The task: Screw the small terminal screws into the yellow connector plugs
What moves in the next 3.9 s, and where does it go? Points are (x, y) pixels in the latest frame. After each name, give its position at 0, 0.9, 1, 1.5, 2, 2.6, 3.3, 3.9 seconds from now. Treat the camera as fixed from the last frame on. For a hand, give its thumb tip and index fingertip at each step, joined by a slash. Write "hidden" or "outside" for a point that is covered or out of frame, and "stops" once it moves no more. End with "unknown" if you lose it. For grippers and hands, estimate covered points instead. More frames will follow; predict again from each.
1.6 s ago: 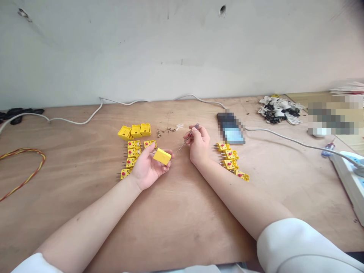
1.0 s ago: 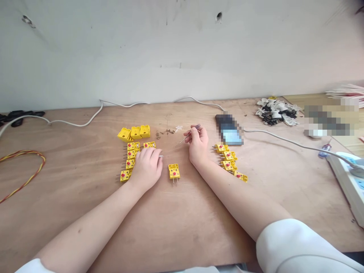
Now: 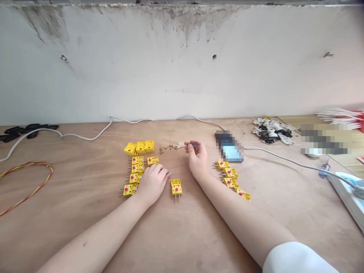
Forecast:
small screwdriver: (188, 146) (184, 152) (181, 155) (179, 158) (178, 160) stops
small terminal screw: hidden (170, 160) (168, 165) (165, 168) (165, 170) (168, 173) stops
left hand: (169, 174)/(168, 175) (165, 171)/(164, 168) (166, 171)/(164, 167) (164, 171)/(165, 171) (164, 172)/(165, 172) (167, 173)/(168, 175) stops
right hand: (190, 145)/(191, 143) (191, 147)/(189, 146) (188, 149)/(186, 148) (185, 151)/(184, 150) (182, 154)/(180, 150) (181, 160)/(182, 146) (181, 162)/(183, 148) (179, 159)/(180, 146)

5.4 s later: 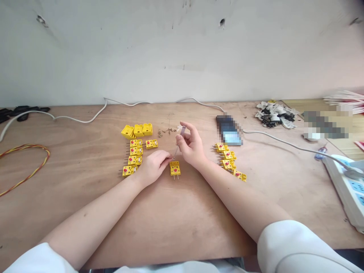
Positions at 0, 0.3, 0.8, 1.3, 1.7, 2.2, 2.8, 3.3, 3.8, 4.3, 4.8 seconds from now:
small screwdriver: (179, 143) (181, 147) (180, 155) (187, 156) (185, 156) (184, 156) (184, 155) (184, 154) (183, 156) (179, 159) (176, 159)
small terminal screw: (173, 159) (176, 163) (175, 165) (175, 164) (174, 166) (174, 165) (176, 164) (176, 164) hidden hidden hidden
left hand: (171, 159)/(172, 160) (173, 164)/(175, 165) (174, 163)/(175, 163) (174, 163)/(175, 162) (174, 163)/(176, 162) (174, 162)/(176, 161) (175, 161)/(177, 161) (175, 162)/(176, 161) (173, 164)/(175, 163) (174, 171)/(174, 162) (176, 176)/(175, 169)
right hand: (178, 136)/(180, 124) (180, 144)/(181, 129) (179, 156)/(183, 140) (187, 155)/(194, 140) (185, 155)/(191, 140) (183, 155)/(188, 140) (184, 155)/(189, 139) (183, 155)/(188, 138) (185, 158)/(186, 142) (182, 162)/(178, 146) (179, 160)/(174, 148)

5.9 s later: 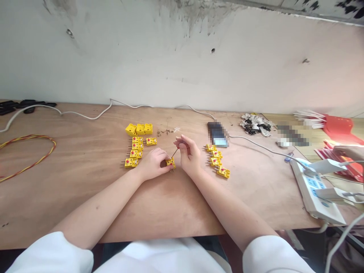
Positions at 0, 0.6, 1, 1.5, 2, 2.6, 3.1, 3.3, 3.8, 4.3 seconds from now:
right hand: (182, 146)/(181, 138) (185, 144)/(187, 141) (184, 148)/(185, 146) (181, 146)/(184, 140) (181, 147)/(182, 138) (178, 144)/(174, 138) (183, 146)/(183, 137) (180, 145)/(180, 136) (183, 148)/(181, 140) (181, 146)/(183, 141)

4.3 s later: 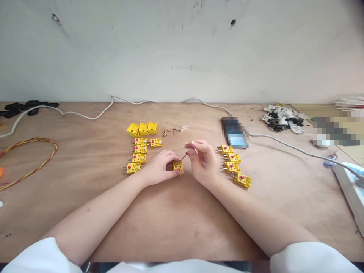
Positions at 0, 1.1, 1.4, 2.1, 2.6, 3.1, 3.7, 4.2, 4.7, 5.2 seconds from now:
right hand: (190, 153)/(193, 147) (191, 153)/(187, 138) (187, 151)/(181, 145) (185, 150)/(183, 146) (189, 152)/(184, 142) (186, 149)/(187, 144) (184, 151)/(186, 145) (186, 153)/(185, 145) (186, 152)/(190, 142) (186, 158)/(187, 148)

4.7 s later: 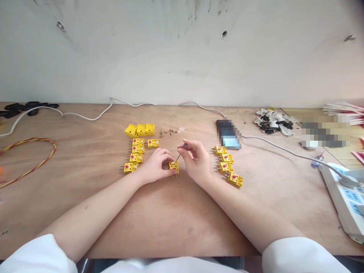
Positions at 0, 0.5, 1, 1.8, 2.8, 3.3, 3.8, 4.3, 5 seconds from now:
small screwdriver: (181, 152) (180, 154) (181, 154) (181, 153) (192, 138) (185, 137) (184, 137) (185, 142) (189, 142)
small terminal screw: hidden hidden hidden hidden hidden hidden (171, 133) (170, 146) (177, 149)
left hand: (178, 173)/(177, 164) (179, 173)/(178, 163) (178, 173)/(178, 163) (178, 172)/(174, 162) (176, 171)/(174, 162) (169, 166)/(177, 160) (173, 167)/(173, 158) (173, 171)/(177, 162) (171, 163)/(173, 159)
right hand: (181, 151)/(184, 143) (180, 157)/(181, 148) (181, 157)/(182, 147) (182, 155)/(184, 145) (198, 135)/(201, 133) (189, 140)/(191, 135) (186, 141)/(189, 136) (193, 136)/(195, 134) (198, 135)/(197, 134)

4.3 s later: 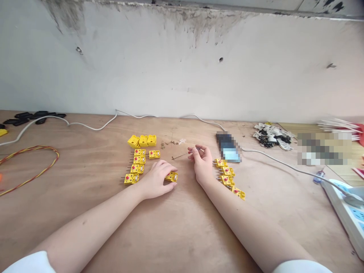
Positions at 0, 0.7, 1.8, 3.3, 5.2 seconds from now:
small terminal screw: (172, 158) (179, 161) stops
left hand: (175, 183)/(178, 174) (173, 175)/(175, 171) (171, 170)/(171, 171) (171, 170)/(169, 173) (169, 171)/(167, 175)
right hand: (195, 149)/(196, 147) (200, 147)/(198, 147) (194, 150)/(192, 149) (192, 150)/(190, 150) unknown

